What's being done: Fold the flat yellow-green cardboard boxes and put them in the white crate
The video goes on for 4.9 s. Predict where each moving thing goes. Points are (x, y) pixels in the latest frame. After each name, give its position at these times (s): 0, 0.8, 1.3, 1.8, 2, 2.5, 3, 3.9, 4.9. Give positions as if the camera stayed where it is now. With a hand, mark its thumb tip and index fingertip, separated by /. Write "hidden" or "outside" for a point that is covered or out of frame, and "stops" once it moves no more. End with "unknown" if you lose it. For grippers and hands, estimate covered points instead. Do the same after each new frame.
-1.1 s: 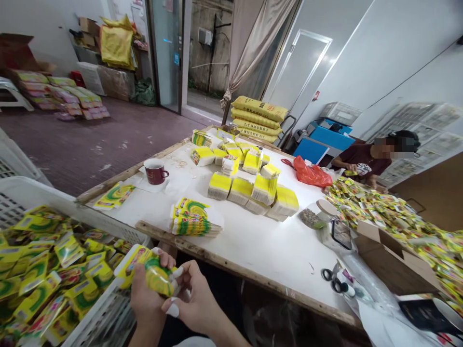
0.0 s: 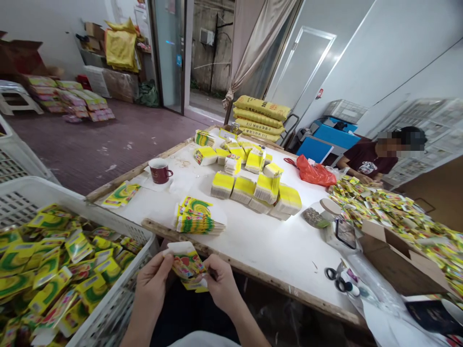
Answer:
yellow-green cardboard box: (187, 265) (199, 264) (203, 271) (204, 273) (211, 278) (205, 273) (206, 278) hidden hidden
left hand: (169, 254)/(173, 246) (209, 271)/(191, 247) (213, 280)/(199, 252) (211, 281)/(202, 259) (211, 292)/(212, 264) (203, 283)/(202, 257) (205, 293)/(205, 265) unknown
right hand: (202, 275)/(200, 277) (212, 273)/(216, 263) (215, 260)/(203, 262) (218, 264)/(206, 257) (208, 268)/(203, 254) (214, 275)/(205, 250) (217, 287)/(207, 281) (211, 236)/(205, 230) (200, 221)/(203, 215)

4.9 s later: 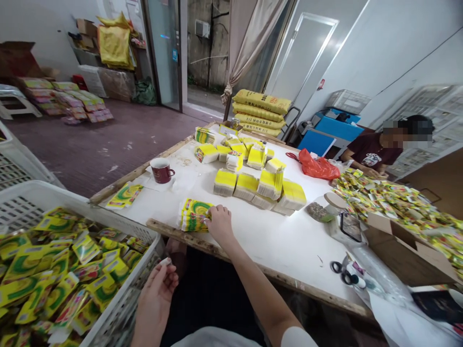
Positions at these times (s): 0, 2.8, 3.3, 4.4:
yellow-green cardboard box: (198, 209) (199, 213) (198, 215) (229, 249)
right hand: (205, 219)/(208, 214) (207, 226)/(207, 215) (208, 235)/(210, 217) (235, 270)/(242, 253)

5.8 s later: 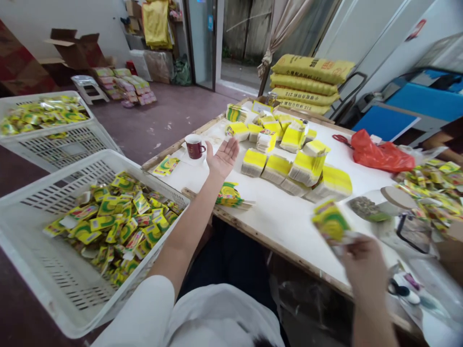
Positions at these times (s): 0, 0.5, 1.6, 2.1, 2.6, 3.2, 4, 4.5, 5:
yellow-green cardboard box: (332, 225) (257, 228) (228, 238) (225, 235) (232, 236) (233, 235) (240, 241) (227, 248) (231, 248)
left hand: (206, 140)/(227, 140) (231, 221)/(242, 208) (220, 227)/(234, 227) (219, 223)/(231, 229) (214, 231)/(232, 225) (228, 228)/(226, 223) (243, 260)/(237, 228) (222, 264)/(219, 233) unknown
right hand: (324, 242)/(336, 239) (261, 241)/(268, 235) (241, 262)/(241, 250) (235, 260)/(241, 252) (232, 256)/(239, 244) (247, 249)/(240, 249) (254, 240)/(261, 219) (234, 243)/(223, 234) (233, 243)/(219, 238)

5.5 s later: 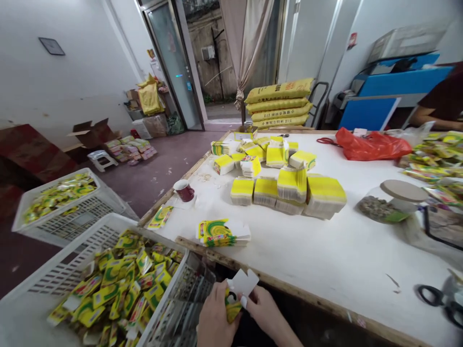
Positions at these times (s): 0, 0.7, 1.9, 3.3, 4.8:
yellow-green cardboard box: (236, 297) (228, 298) (232, 306) (228, 301) hidden
yellow-green cardboard box: (218, 229) (218, 229) (218, 229) (218, 229) (198, 279)
left hand: (231, 309)/(228, 285) (230, 311)/(223, 283) (246, 330)/(245, 305) (227, 323)/(222, 288) (177, 286)/(199, 273)
right hand: (235, 297)/(232, 291) (238, 308)/(240, 311) (230, 318)/(226, 285) (233, 304)/(231, 271) (210, 295)/(211, 284)

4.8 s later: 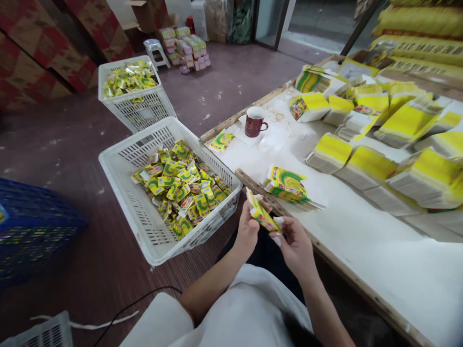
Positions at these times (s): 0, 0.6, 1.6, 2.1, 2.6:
yellow-green cardboard box: (263, 215) (277, 241) (279, 237) (282, 246) (276, 239)
left hand: (255, 214)/(264, 210) (288, 269)/(281, 225) (288, 259)/(274, 223) (283, 264)/(285, 237) unknown
right hand: (271, 231)/(274, 224) (295, 245)/(280, 246) (306, 246)/(277, 224) (284, 236)/(273, 224) (281, 243)/(273, 223)

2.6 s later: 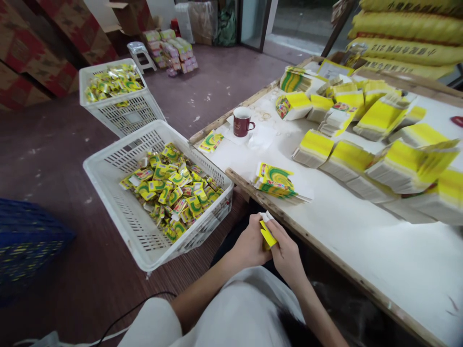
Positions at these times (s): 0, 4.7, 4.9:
yellow-green cardboard box: (274, 176) (264, 229) (259, 228)
right hand: (273, 237)/(265, 219) (269, 228)/(262, 206) (266, 240)/(260, 211)

